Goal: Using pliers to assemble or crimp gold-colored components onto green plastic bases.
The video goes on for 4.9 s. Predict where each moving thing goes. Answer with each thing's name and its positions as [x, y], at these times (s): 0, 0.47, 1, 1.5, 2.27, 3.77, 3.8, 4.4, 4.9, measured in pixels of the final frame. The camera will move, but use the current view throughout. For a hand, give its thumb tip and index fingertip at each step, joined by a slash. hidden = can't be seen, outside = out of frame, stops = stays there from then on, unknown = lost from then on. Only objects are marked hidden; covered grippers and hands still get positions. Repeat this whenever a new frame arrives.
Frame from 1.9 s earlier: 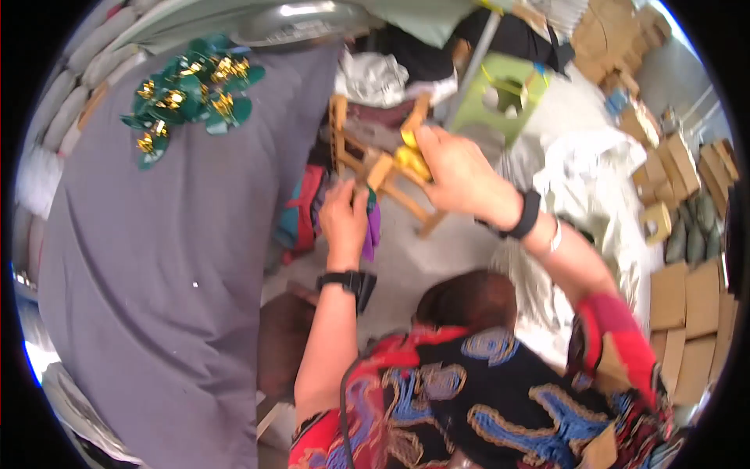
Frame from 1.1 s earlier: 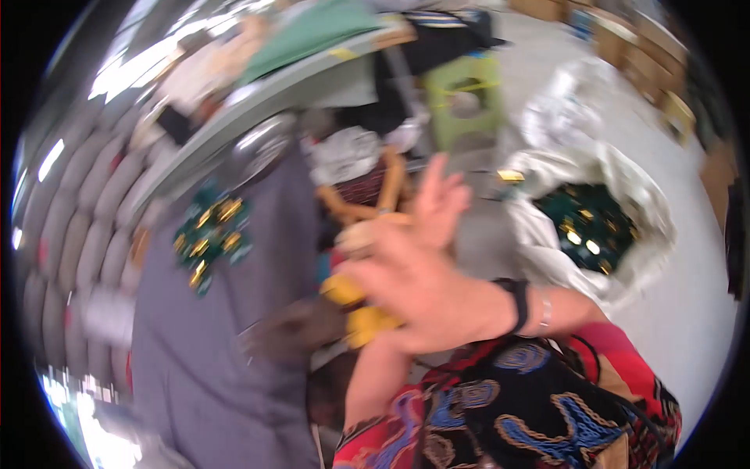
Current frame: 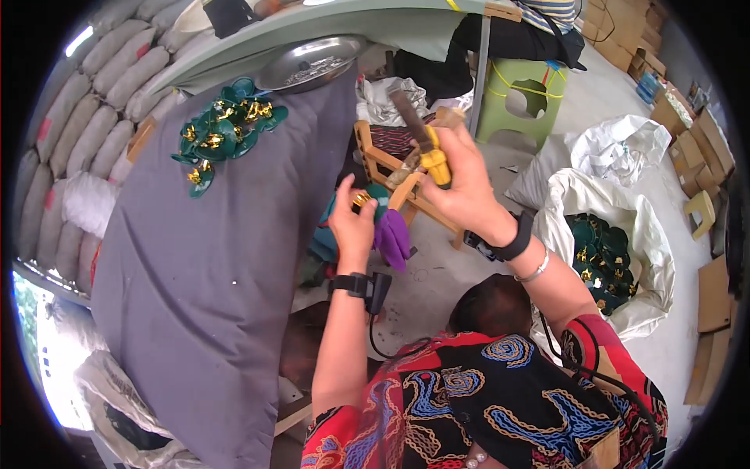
yellow-handled pliers: [427, 145] [369, 204] [467, 56] [373, 208] [502, 187] [393, 175] [388, 176] [400, 147] [378, 177]
wooden stick: [420, 152] [379, 177] [391, 183] [378, 183] [503, 176] [395, 172] [392, 173] [388, 187] [380, 197]
green base with gold ornament: [369, 198] [380, 224] [393, 210] [384, 223] hidden hidden hidden hidden hidden
green base with gold ornament: [200, 178] [200, 178] [200, 178] [200, 178] [200, 178] [385, 217] stops
left hand: [371, 202]/[355, 180] [387, 219]/[378, 209] [391, 205]/[381, 197] [390, 216]/[384, 214] [369, 129]/[360, 115] [384, 219]/[373, 203] [386, 219]/[374, 202] [393, 210]/[382, 201] [386, 211]/[376, 202]
right hand: [428, 173]/[424, 137] [386, 218]/[371, 190] [446, 89]/[440, 47] [385, 225]/[370, 199] [481, 222]/[487, 176] [403, 194]/[391, 162] [399, 197]/[386, 166] [419, 169]/[397, 132] [397, 192]/[389, 165]

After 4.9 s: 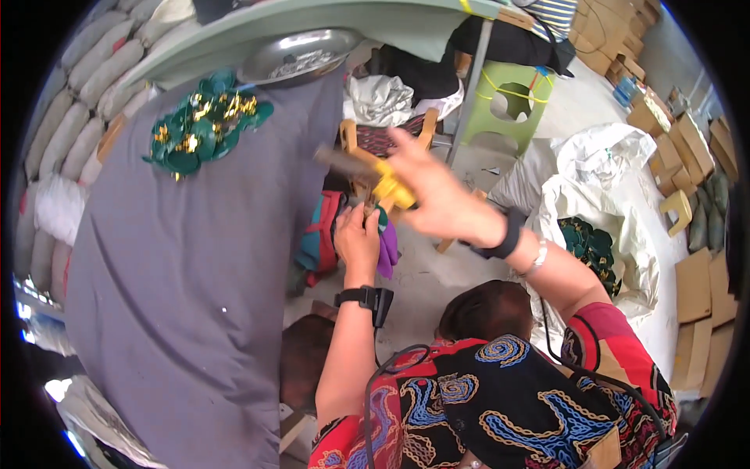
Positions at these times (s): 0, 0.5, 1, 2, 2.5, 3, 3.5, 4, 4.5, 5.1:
yellow-handled pliers: [377, 179] [410, 262] [475, 212] [435, 207] [432, 165] [367, 199] [431, 95] [374, 185] [434, 240] [451, 222]
wooden stick: [368, 199] [445, 180] [468, 205] [436, 206] [431, 172] [375, 170] [374, 186] [371, 205] [468, 165] [444, 213]
green base with gold ornament: [377, 218] [456, 180] hidden hidden hidden hidden hidden hidden hidden hidden
green base with gold ornament: hidden hidden hidden [221, 181] [361, 215] [370, 220] [380, 220] [379, 218] [505, 186] hidden
left hand: [375, 214]/[364, 205] [460, 180]/[453, 161] [269, 121]/[262, 113] [220, 180]/[210, 164] [363, 216]/[345, 192] [378, 219]/[357, 193] [378, 211]/[370, 206] [378, 213]/[369, 203] [505, 174]/[493, 158] [181, 145]/[158, 161]
right hand: [398, 196]/[390, 167] [447, 280]/[457, 240] [462, 249]/[463, 202] [434, 243]/[432, 198] [434, 197]/[427, 164] [379, 212]/[366, 187] [428, 126]/[421, 83] [390, 202]/[382, 178] [469, 256]/[471, 199] [448, 248]/[447, 213]

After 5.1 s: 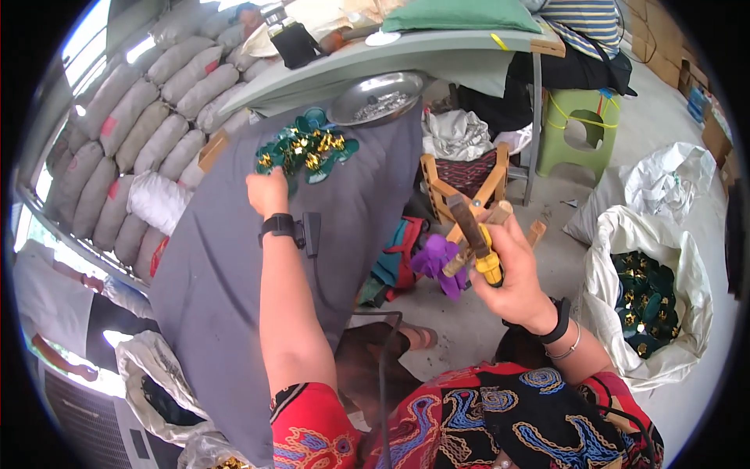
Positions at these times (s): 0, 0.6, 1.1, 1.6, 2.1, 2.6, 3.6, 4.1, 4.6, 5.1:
yellow-handled pliers: [480, 249] [495, 171] [437, 200] [424, 236] [452, 215] [429, 235] [497, 231] [480, 182] [429, 222] [482, 116]
wooden stick: [475, 240] [480, 189] [441, 196] [431, 210] [443, 234] [449, 196] [484, 248] [470, 213] [437, 201] [442, 214]
green base with gold ornament: [279, 178] [395, 182] [440, 242] [444, 246] [448, 251] hidden hidden hidden hidden hidden
green base with gold ornament: hidden [284, 185] [284, 185] [284, 185] [284, 185] [284, 185] [283, 180] [424, 231] [434, 244] [444, 243]
left hand: [279, 168]/[259, 179] [389, 199]/[391, 182] [437, 261]/[443, 246] [445, 247]/[444, 239] [446, 245]/[439, 237] [461, 238]/[458, 228] [289, 183]/[274, 182] [418, 234]/[420, 222] [440, 247]/[431, 230] [446, 240]/[436, 229]
right hand: [478, 271]/[475, 240] [488, 203]/[483, 173] [444, 221]/[436, 194] [437, 248]/[423, 223] [482, 227]/[466, 204] [448, 256]/[439, 223] [487, 270]/[485, 236] [479, 219]/[473, 185] [439, 237]/[429, 214] [483, 147]/[473, 109]

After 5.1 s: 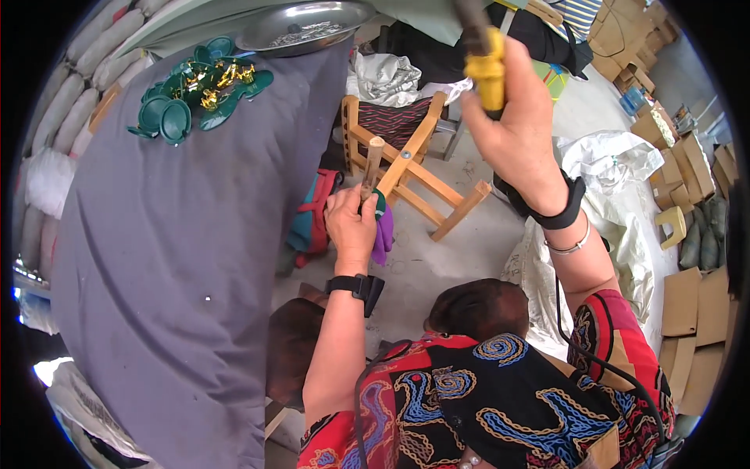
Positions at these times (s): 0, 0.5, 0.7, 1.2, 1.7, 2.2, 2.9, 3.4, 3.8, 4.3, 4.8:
yellow-handled pliers: [484, 56] [366, 178] [419, 191] [578, 252] [490, 210] [468, 145] [364, 191] [423, 126] [360, 186] [462, 303] [484, 221]
wooden stick: [371, 168] [380, 150] [444, 136] [537, 237] [462, 212] [443, 160] [374, 158] [372, 170] [377, 159] [503, 197] [469, 207]
green base with gold ornament: hidden hidden hidden hidden [213, 105] [356, 194] [360, 210] [375, 203] [462, 203] [570, 208] hidden
pile of green and gold pieces: [200, 90] [200, 90] [200, 90] [200, 90] [200, 90] [200, 90] [200, 90] [200, 90] [200, 90] [200, 90] [215, 80]
left hand: [376, 198]/[363, 185] [375, 201]/[369, 192] [389, 191]/[389, 183] [412, 94]/[404, 83] [226, 109]/[208, 108] [351, 200]/[346, 182] [369, 205]/[362, 193] [374, 197]/[364, 188] [367, 202]/[361, 193] [525, 170]/[509, 139] [179, 86]/[169, 82]
right hand: [471, 93]/[476, 44] [382, 207]/[371, 179] [426, 236]/[418, 170] [534, 288]/[545, 240] [465, 245]/[467, 194] [446, 184]/[447, 144] [380, 209]/[361, 178] [457, 147]/[448, 122] [369, 218]/[360, 185] [478, 305]/[504, 243] [472, 240]/[470, 201]

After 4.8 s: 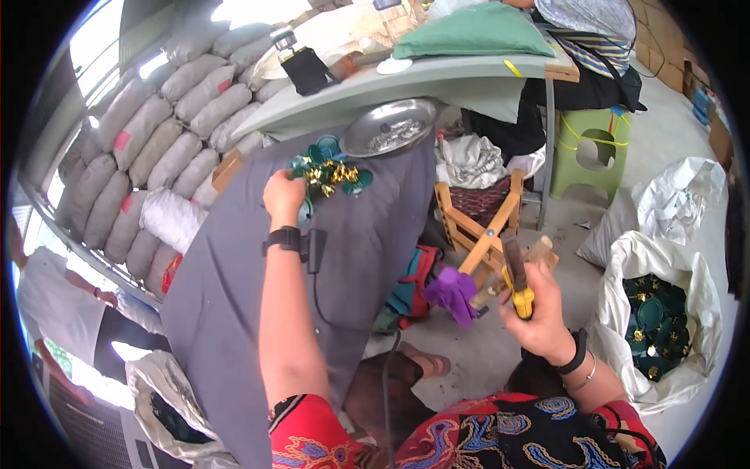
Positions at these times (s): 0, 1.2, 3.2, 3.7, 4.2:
yellow-handled pliers: [519, 287] [503, 270] [502, 254] [509, 251] [507, 252]
wooden stick: [506, 277] [502, 262] [507, 258] stops
pile of green and gold pieces: [326, 176] [326, 190] [310, 211] stops
left hand: [298, 178]/[289, 173] [310, 196]/[303, 175] [325, 200]/[326, 193] [317, 227]/[307, 210] [312, 278]/[308, 257]
right hand: [511, 303]/[504, 272] [499, 293]/[498, 267] [499, 282]/[501, 251] [503, 280]/[509, 249] [507, 280]/[506, 249]

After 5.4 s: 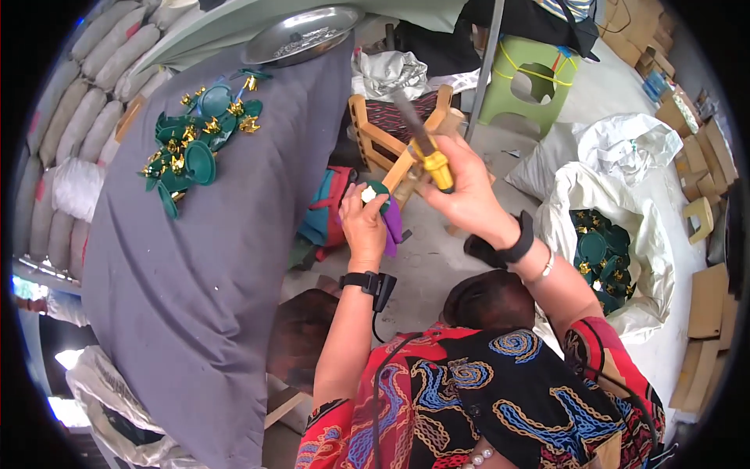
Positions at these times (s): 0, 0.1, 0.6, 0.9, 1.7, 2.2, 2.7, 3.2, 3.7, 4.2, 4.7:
yellow-handled pliers: [429, 152] [384, 158] [361, 188] [363, 191] [378, 159] [314, 217] [617, 221] [627, 220] [707, 210] [515, 179] [478, 176]
wooden stick: [424, 158] [394, 135] [369, 154] [369, 156] [375, 176] [315, 184] [640, 215] [641, 223] [632, 172] [455, 207] [431, 204]
green base with gold ornament: [374, 195] [376, 193] [372, 209] [375, 205] [382, 194] [385, 192] [388, 189] [379, 191] [599, 241] hidden hidden
left hand: [378, 205]/[386, 196] [380, 203]/[388, 196] [380, 204]/[380, 195] [380, 195]/[373, 183] [377, 192]/[368, 182] [348, 198]/[344, 189] [393, 204]/[371, 182] [381, 207]/[367, 187] [549, 221]/[554, 173] [187, 177]/[173, 160] [161, 194]/[156, 190]
right hand: [427, 182]/[420, 146] [392, 180]/[381, 144] [379, 197]/[356, 173] [372, 202]/[357, 176] [397, 178]/[372, 145] [331, 214]/[327, 200] [628, 247]/[628, 217] [615, 246]/[624, 216] [652, 213]/[680, 158] [479, 222]/[480, 176] [453, 221]/[449, 172]

